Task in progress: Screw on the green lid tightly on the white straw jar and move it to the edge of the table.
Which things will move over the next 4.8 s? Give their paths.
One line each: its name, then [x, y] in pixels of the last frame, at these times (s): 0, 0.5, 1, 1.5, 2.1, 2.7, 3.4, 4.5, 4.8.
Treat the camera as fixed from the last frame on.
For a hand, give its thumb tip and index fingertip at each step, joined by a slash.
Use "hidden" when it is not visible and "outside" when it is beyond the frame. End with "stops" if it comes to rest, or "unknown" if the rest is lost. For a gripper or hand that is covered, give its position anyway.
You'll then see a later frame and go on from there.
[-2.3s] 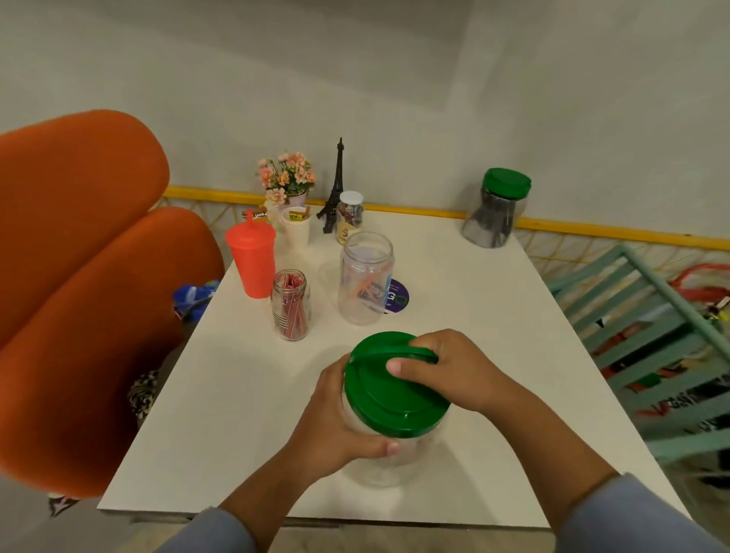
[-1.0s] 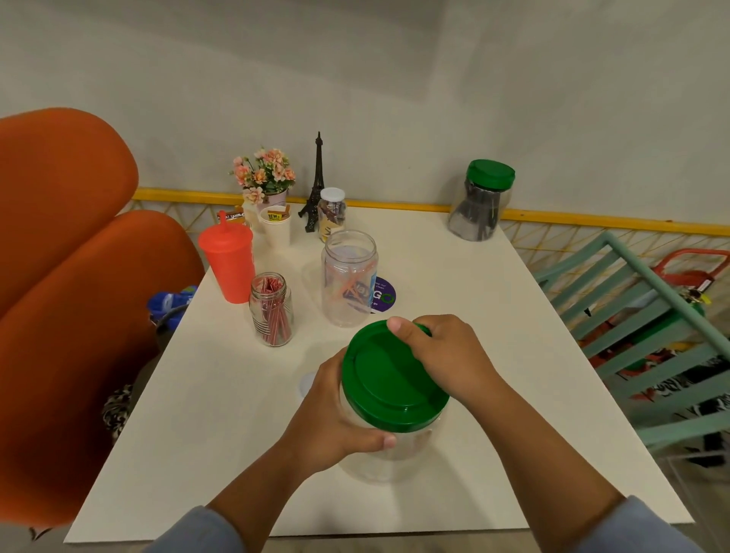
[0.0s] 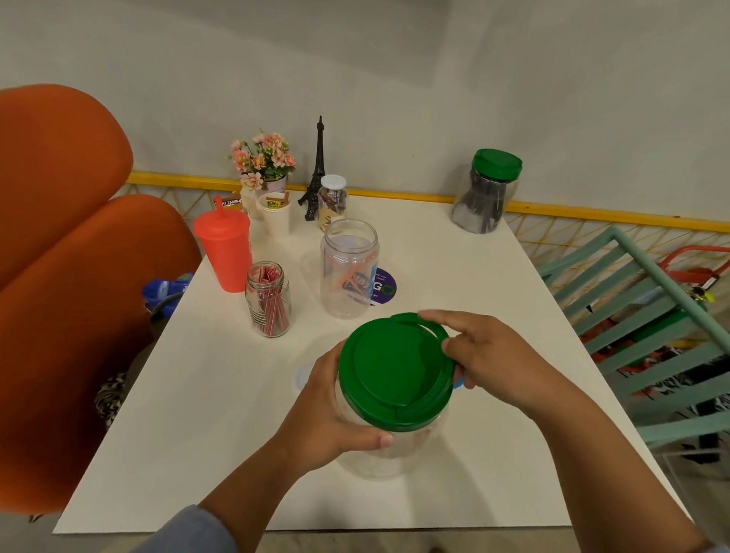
left hand: [396, 440]/[370, 341] [400, 442]/[369, 343] [398, 443]/[367, 342] [396, 442]/[367, 341] [398, 442]/[367, 341] [400, 440]/[368, 342] [397, 440]/[367, 345] [397, 454]/[370, 344] [397, 455]/[372, 347]
right hand: [445, 336]/[411, 314] [392, 350]/[396, 346] [379, 311]/[365, 282] [403, 311]/[381, 320] [411, 346]/[393, 324] [381, 341]/[397, 325] [374, 323]/[400, 317] [372, 425]/[384, 310] [351, 400]/[401, 306]

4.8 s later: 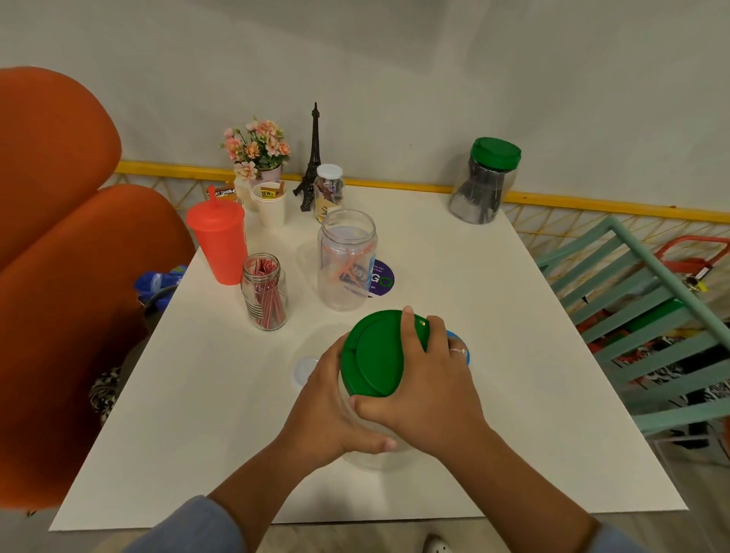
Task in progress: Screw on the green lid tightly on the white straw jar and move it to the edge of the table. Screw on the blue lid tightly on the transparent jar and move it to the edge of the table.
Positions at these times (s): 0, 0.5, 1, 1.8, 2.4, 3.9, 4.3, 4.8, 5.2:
green lid with handle: [388, 359] [389, 361] [392, 360] [394, 365] [466, 392] [462, 177] [433, 155] [427, 147] [425, 148]
large clear jar of white straws: [379, 431] [384, 434] [385, 432] [387, 431] [435, 452] [450, 227] [425, 204] [420, 194] [420, 190]
left hand: [398, 448]/[372, 340] [402, 444]/[368, 335] [404, 446]/[366, 340] [407, 447]/[368, 337] [430, 432]/[411, 360] [460, 198]/[459, 178] [426, 189]/[430, 158] [422, 183]/[423, 152] [430, 184]/[422, 158]
right hand: [352, 393]/[402, 298] [368, 416]/[341, 326] [343, 392]/[361, 305] [376, 418]/[372, 308] [448, 451]/[524, 352] [466, 191]/[482, 166] [435, 166]/[449, 147] [429, 157]/[441, 139] [435, 167]/[449, 147]

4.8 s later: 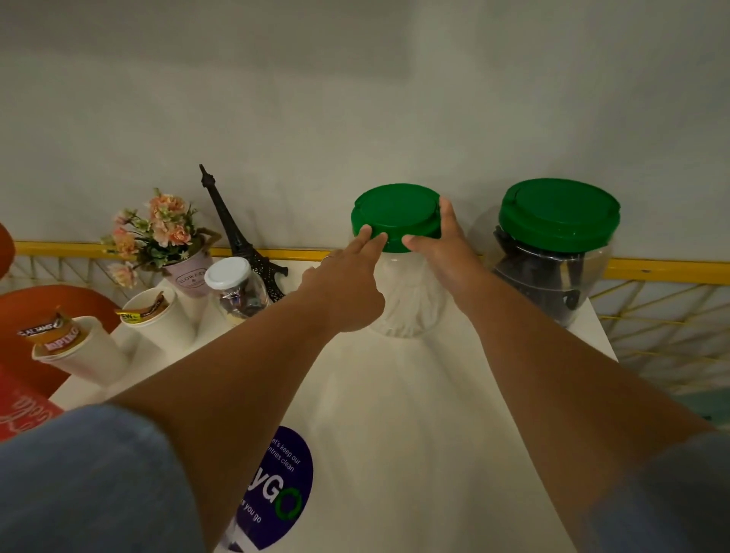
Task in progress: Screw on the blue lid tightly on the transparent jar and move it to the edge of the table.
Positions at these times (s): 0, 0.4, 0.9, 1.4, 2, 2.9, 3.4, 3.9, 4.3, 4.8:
transparent jar with blue label: [104, 527] [104, 527] [104, 527] outside outside outside outside outside outside outside
left hand: [373, 294]/[383, 229] [350, 324]/[350, 258] outside/[140, 407] outside/[87, 527] unknown
right hand: [402, 234]/[437, 193] [391, 266]/[437, 214] outside/[366, 506] outside outside unknown

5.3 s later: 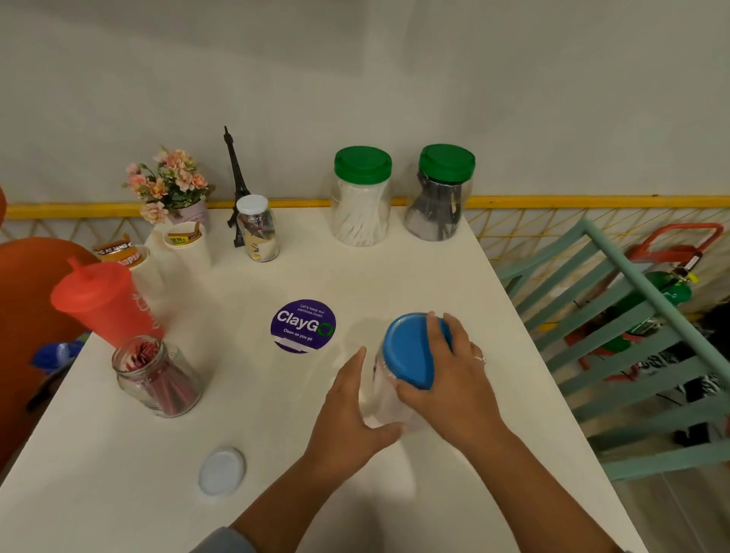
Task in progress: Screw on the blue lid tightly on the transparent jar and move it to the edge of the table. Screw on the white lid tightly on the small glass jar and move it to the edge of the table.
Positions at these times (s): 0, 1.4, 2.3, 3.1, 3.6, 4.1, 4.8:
blue lid: [419, 349] [465, 203] stops
transparent jar with blue label: [403, 387] [454, 241] stops
small white lid: [221, 471] [221, 471] [219, 473] [316, 400] [332, 429] [330, 427] [333, 441]
small glass jar of red sticks: [157, 376] [157, 376] [163, 378] [303, 429] [325, 457] [328, 452] [333, 456]
left hand: [416, 416]/[370, 342] [278, 351]/[262, 322] [185, 381]/[160, 349] [328, 447]/[311, 397] [353, 472]/[337, 413] [350, 467]/[335, 422] [345, 472]/[336, 424]
right hand: [390, 372]/[430, 303] [384, 255]/[413, 211] [218, 487]/[210, 445] [304, 424]/[306, 364] [327, 453]/[309, 396] [327, 454]/[310, 398] [342, 448]/[304, 426]

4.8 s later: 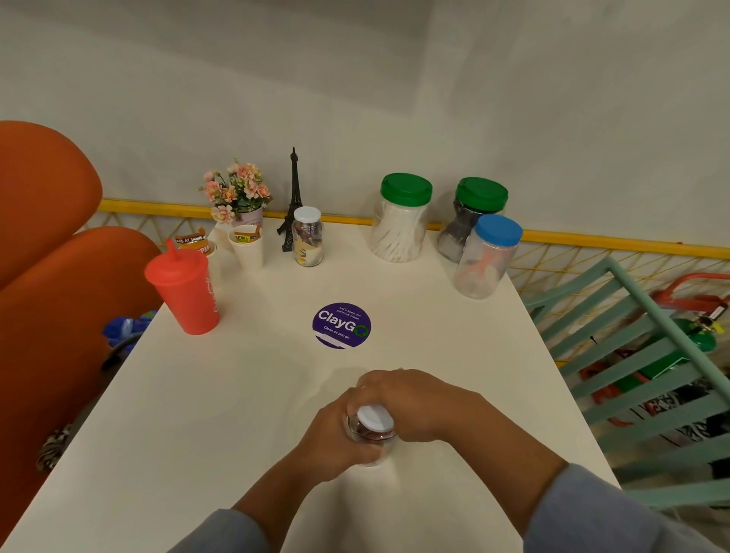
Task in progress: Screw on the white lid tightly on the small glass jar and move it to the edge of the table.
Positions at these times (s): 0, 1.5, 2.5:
small white lid: [375, 417] [397, 390] [426, 249]
small glass jar of red sticks: [371, 436] [390, 416] [422, 273]
left hand: [381, 450]/[377, 405] [383, 408]/[388, 379] [422, 284]/[421, 251]
right hand: [385, 423]/[351, 401] [397, 428]/[406, 370] [420, 274]/[432, 246]

